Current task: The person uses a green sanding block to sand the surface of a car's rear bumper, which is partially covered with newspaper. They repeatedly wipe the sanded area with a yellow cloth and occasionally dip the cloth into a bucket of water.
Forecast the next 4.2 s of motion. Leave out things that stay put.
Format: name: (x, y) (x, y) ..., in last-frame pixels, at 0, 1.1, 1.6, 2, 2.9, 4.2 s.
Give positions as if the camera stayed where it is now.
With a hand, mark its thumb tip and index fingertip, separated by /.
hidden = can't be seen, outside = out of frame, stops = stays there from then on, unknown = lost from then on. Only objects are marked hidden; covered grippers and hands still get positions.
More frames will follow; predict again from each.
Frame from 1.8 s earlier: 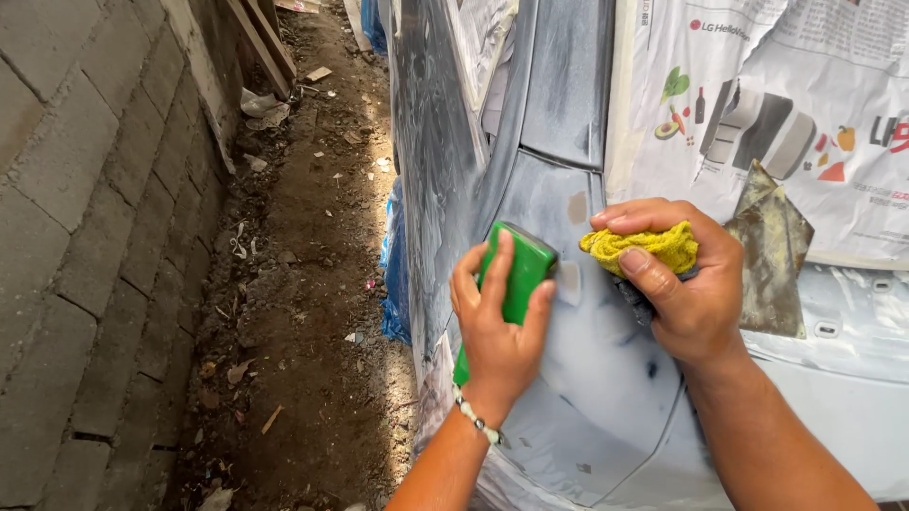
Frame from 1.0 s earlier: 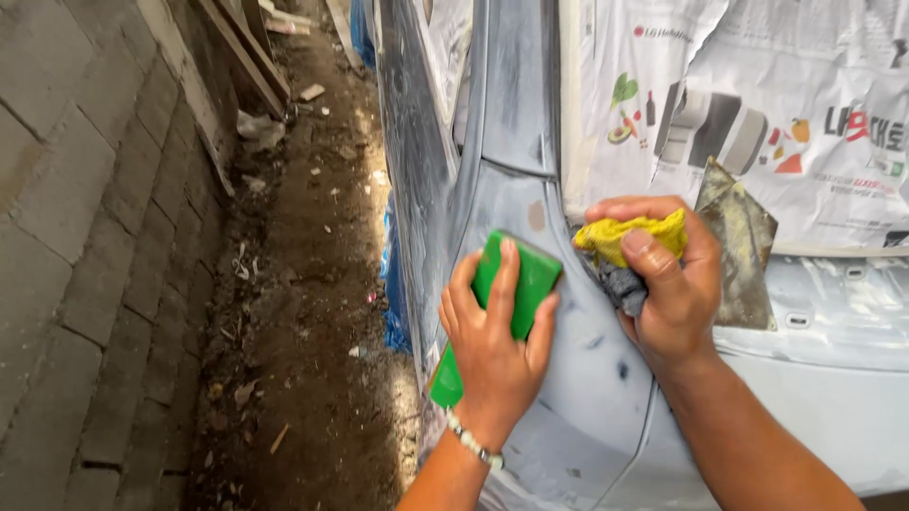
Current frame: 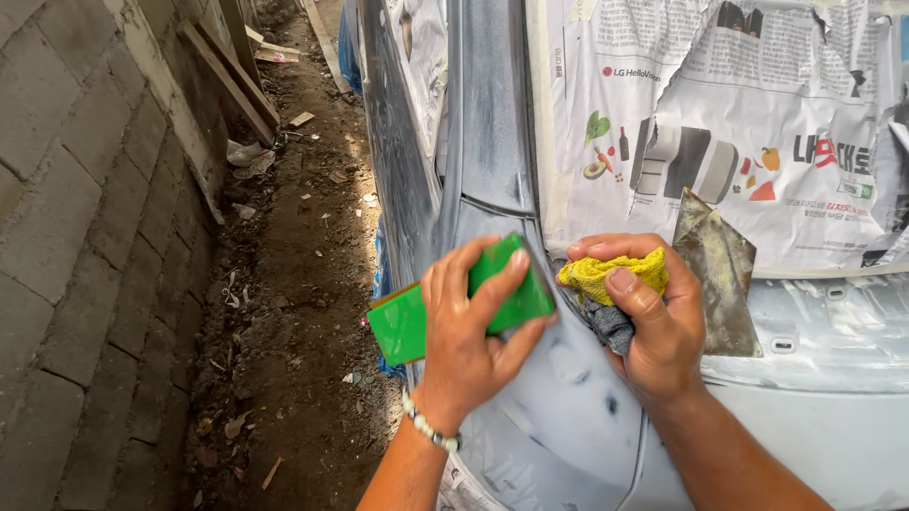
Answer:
green sanding block: (460, 301) (436, 306) (440, 311) (426, 287) (456, 282) (494, 312)
yellow cloth bunched with gray rag: (614, 278) (595, 290) (601, 274) (596, 282) (597, 282) (606, 272)
left hand: (549, 328)/(524, 262) (532, 328)/(518, 261) (530, 334)/(513, 269) (520, 314)/(505, 250) (498, 257)/(455, 206) (515, 226)/(467, 201)
right hand: (617, 274)/(596, 257) (605, 283)/(584, 265) (608, 273)/(588, 255) (607, 275)/(585, 259) (599, 280)/(579, 262) (607, 273)/(586, 256)

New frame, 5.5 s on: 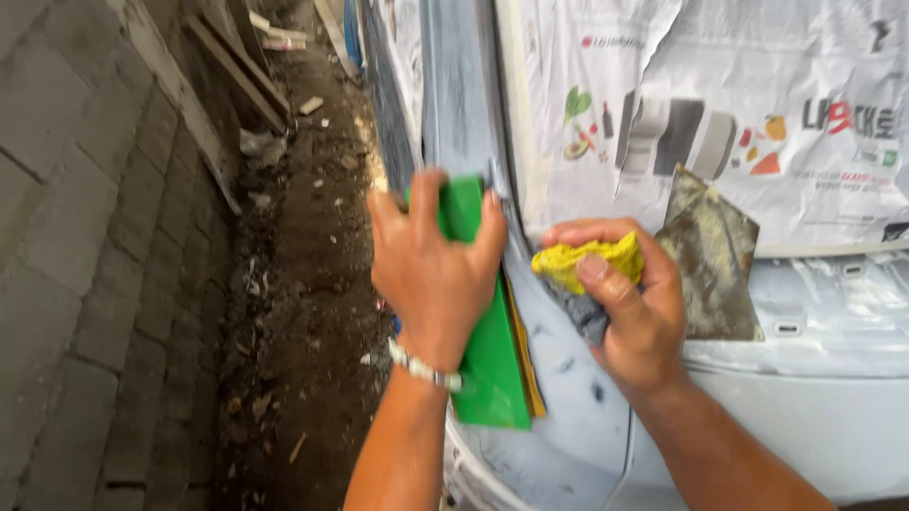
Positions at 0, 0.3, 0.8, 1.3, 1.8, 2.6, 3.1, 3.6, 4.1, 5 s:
green sanding block: (474, 304) (479, 306) (496, 350) (483, 345) (480, 404) (347, 474) (376, 449) (396, 410) (386, 288) (423, 394)
yellow cloth bunched with gray rag: (588, 267) (593, 266) (593, 271) (595, 268) (599, 271) (404, 399) (427, 277) (501, 385) (550, 380) (522, 364)
left hand: (496, 207)/(444, 186) (498, 206)/(443, 182) (513, 235)/(461, 213) (502, 233)/(449, 210) (500, 306)/(452, 275) (336, 401)/(293, 370) (384, 387)/(338, 348) (424, 357)/(372, 308) (469, 291)/(434, 215) (456, 398)/(410, 337)
right hand: (588, 264)/(567, 246) (595, 259)/(573, 241) (596, 262)/(574, 242) (597, 263)/(575, 242) (593, 271)/(576, 247) (425, 386)/(399, 347) (435, 310)/(404, 254) (486, 409)/(465, 369) (539, 388)/(532, 346) (508, 375)/(507, 335)

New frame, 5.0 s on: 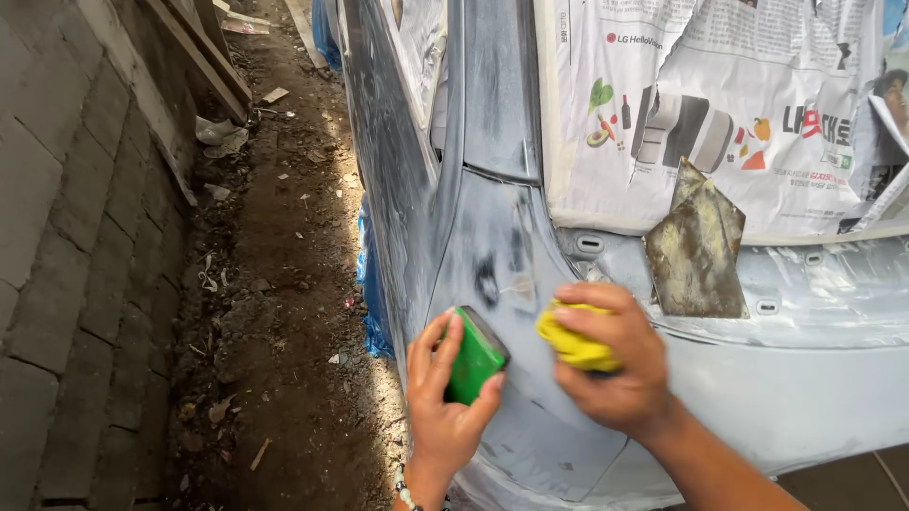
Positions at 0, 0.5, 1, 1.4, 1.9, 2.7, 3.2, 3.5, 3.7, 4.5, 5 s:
green sanding block: (466, 372) (436, 421) (455, 442) (471, 444) (471, 434) (494, 339) (498, 333) (491, 343) (494, 358) (466, 331) (477, 353)
yellow cloth bunched with gray rag: (579, 338) (453, 297) (520, 304) (498, 330) (544, 328) (636, 337) (630, 343) stops
left hand: (496, 377)/(455, 316) (439, 384)/(403, 339) (455, 387)/(424, 339) (467, 390)/(438, 339) (472, 380)/(433, 331) (545, 310)/(517, 264) (548, 327)/(511, 276) (557, 362)/(552, 313) (563, 365)/(554, 315) (537, 357)/(555, 309) (527, 374)/(517, 314)
right hand: (562, 349)/(567, 310) (458, 317)/(455, 271) (519, 336)/(498, 294) (505, 367)/(505, 328) (550, 362)/(538, 319) (625, 350)/(617, 319) (618, 362)/(608, 329) stops

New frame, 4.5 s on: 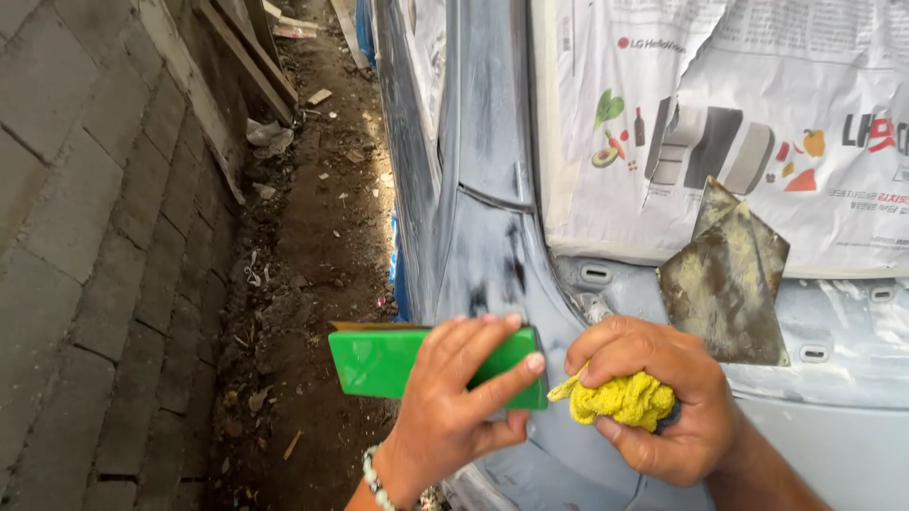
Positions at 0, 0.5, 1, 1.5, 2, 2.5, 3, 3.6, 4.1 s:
green sanding block: (438, 365) (452, 387) (433, 344) (435, 332) (434, 389) (427, 339) (446, 400) (422, 444) (445, 476)
yellow cloth bunched with gray rag: (619, 397) (622, 396) (616, 401) (621, 400) (621, 394) (614, 390) (604, 399) (462, 377) (446, 286)
left hand: (520, 394)/(533, 348) (509, 411)/(494, 349) (509, 364)/(515, 313) (511, 366)/(517, 311) (505, 418)/(496, 364) (503, 374)/(498, 318) (506, 425)/(495, 369) (412, 415)/(390, 367) (386, 398)/(407, 367)
right hand: (606, 421)/(591, 379) (606, 420)/(593, 377) (601, 418)/(590, 377) (602, 420)/(592, 383) (604, 413)/(594, 378) (600, 412)/(589, 376) (584, 412)/(574, 377) (483, 397)/(455, 355) (467, 310)/(447, 268)

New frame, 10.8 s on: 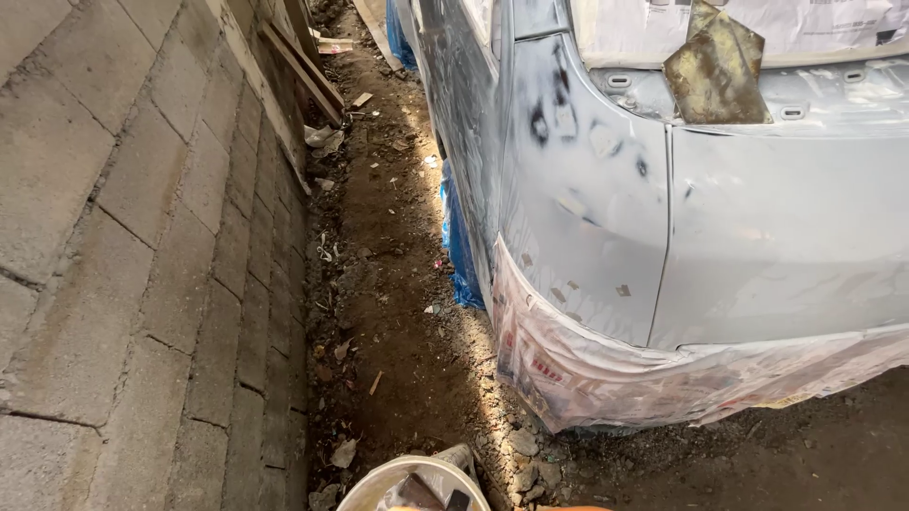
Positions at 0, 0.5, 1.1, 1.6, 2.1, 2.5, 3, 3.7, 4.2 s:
green sanding block: hidden hidden hidden (462, 435) (538, 238) (573, 197) (570, 200) (558, 194) (551, 193)
yellow cloth bunched with gray rag: hidden hidden hidden (437, 365) (582, 186) (705, 67) (665, 116) (668, 119) (664, 126)

